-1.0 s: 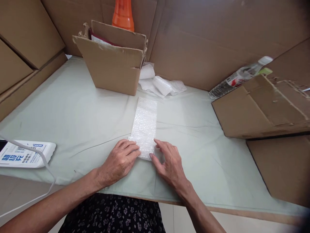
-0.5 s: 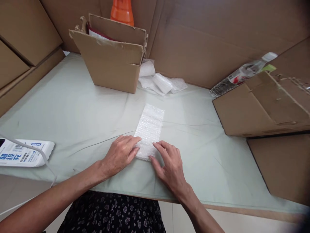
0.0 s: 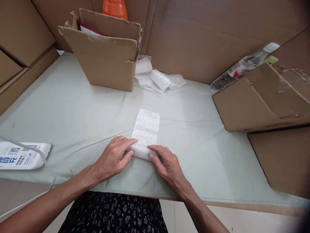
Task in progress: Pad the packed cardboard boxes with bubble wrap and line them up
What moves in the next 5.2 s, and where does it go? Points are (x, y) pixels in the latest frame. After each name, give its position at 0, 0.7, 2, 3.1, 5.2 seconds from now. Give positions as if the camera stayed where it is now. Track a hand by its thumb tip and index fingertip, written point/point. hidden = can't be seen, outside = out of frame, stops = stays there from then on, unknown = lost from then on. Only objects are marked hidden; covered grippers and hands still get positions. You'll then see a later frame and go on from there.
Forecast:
cardboard box with snack bags: (106, 53) (106, 53) (113, 54) (121, 118) (244, 161)
bubble wrap strip: (145, 134) (141, 138) (150, 139) (164, 71) hidden
left hand: (130, 149)/(137, 142) (133, 144)/(136, 136) (108, 61)/(101, 26) (84, 128)/(91, 125) (176, 147)/(169, 132)
right hand: (152, 153)/(147, 147) (145, 159)/(144, 147) (156, 142)/(155, 142) (178, 87)/(180, 79) (235, 188)/(251, 182)

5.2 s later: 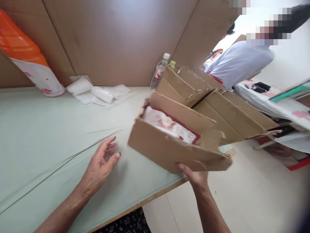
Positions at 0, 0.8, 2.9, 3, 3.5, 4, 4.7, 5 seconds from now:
cardboard box with snack bags: (174, 137) (171, 123) stops
cardboard box with tissue packs: hidden hidden hidden outside (38, 110) (34, 100) (29, 106) (15, 110)
flat bubble wrap sheet: (120, 91) (120, 91) (120, 91) (120, 91) (120, 91) (119, 90) (120, 86) (133, 108)
left hand: (118, 150)/(116, 138) (116, 163)/(122, 157) outside outside (38, 139)/(20, 135) (47, 140)/(29, 136) (46, 142)/(31, 137) (32, 148)/(6, 139)
right hand: (176, 161)/(186, 150) (194, 162)/(207, 158) (81, 166)/(75, 143) (78, 167)/(73, 144) (104, 127)/(98, 118) (124, 89)/(121, 89) (125, 86)/(125, 83) (125, 126)/(120, 119)

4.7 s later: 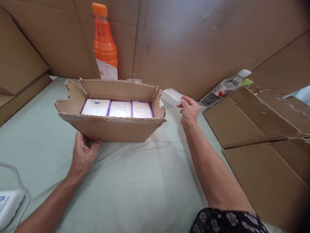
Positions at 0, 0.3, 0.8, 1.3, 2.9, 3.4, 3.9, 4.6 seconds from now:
cardboard box with tissue packs: (114, 115) (112, 123) (112, 123) (112, 123) (112, 123) (112, 123) (112, 123) (127, 127)
flat bubble wrap sheet: (172, 98) (205, 138) (131, 173) (137, 169) (117, 105) (116, 108) (114, 109) (132, 119)
left hand: (101, 140)/(92, 131) (93, 144)/(78, 130) (104, 177)/(99, 156) (102, 170)/(99, 152) (76, 95)/(93, 99) (99, 103)/(82, 122) (84, 118)/(87, 113) (100, 142)/(94, 129)
right hand: (181, 101)/(180, 97) (187, 157)/(185, 148) (127, 206)/(112, 198) (165, 177)/(161, 165) (149, 104)/(142, 108) (130, 103)/(150, 121) (172, 95)/(164, 103) (156, 158)/(160, 146)

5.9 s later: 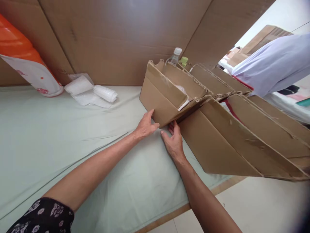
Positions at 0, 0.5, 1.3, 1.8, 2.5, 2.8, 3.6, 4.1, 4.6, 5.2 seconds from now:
cardboard box with tissue packs: (172, 94) (173, 92) (164, 91) stops
cardboard box with white carton: hidden hidden hidden hidden hidden outside outside outside outside (8, 88)
long curled bubble wrap strip: (105, 94) (105, 94) (105, 94) (105, 94) (105, 94) (105, 94) (105, 94) (97, 83) (93, 119) (93, 119)
left hand: (158, 124)/(154, 110) (155, 120)/(156, 107) outside outside outside unknown
right hand: (161, 129)/(171, 118) (161, 131)/(166, 122) (131, 152)/(131, 138) unknown

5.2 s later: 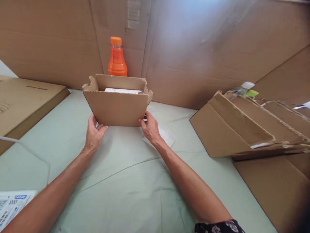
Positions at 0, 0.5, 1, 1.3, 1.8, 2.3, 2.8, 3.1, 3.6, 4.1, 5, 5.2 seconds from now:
long curled bubble wrap strip: (164, 137) (154, 138) (138, 162) (135, 164) (124, 160) (125, 162) (111, 201) (111, 206) (115, 191) (108, 196) (112, 170) (110, 182)
left hand: (109, 125)/(99, 111) (116, 137)/(104, 124) (122, 156)/(132, 146) (130, 160)/(131, 152) (115, 153)/(118, 143) (118, 160)/(128, 149) (111, 193)/(122, 174) (105, 215)/(109, 197) (114, 229)/(116, 225) outside/(98, 191) (100, 197)/(95, 170) (102, 209)/(110, 192)
right hand: (140, 119)/(139, 111) (153, 143)/(155, 129) (154, 153)/(150, 157) (151, 150)/(150, 150) (141, 159)/(140, 158) (146, 156)/(145, 157) (148, 169)/(138, 166) (145, 170)/(142, 160) (141, 143)/(144, 146) (126, 135)/(126, 128) (126, 190)/(120, 189) (127, 196)/(122, 195)

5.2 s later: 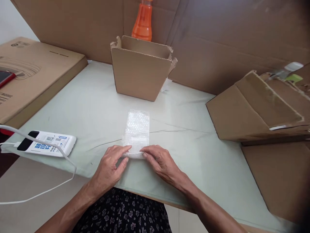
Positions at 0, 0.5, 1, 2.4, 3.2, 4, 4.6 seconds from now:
cardboard box with white carton: (142, 70) (142, 70) (142, 70) (145, 72) (158, 125) (148, 126) (135, 110)
long curled bubble wrap strip: (136, 135) (136, 136) (137, 135) (162, 133) (205, 91) (106, 100) (116, 92)
left hand: (125, 156)/(131, 146) (126, 157)/(131, 145) (122, 146)/(117, 132) (145, 67)/(149, 66) (117, 124)/(128, 119) (113, 130)/(94, 108) (116, 121)/(111, 114)
right hand: (145, 152)/(139, 152) (142, 155)/(137, 151) (145, 148)/(141, 142) (170, 134)/(162, 130) (230, 94)/(234, 76) (125, 97)/(105, 102) (161, 141)/(169, 121)

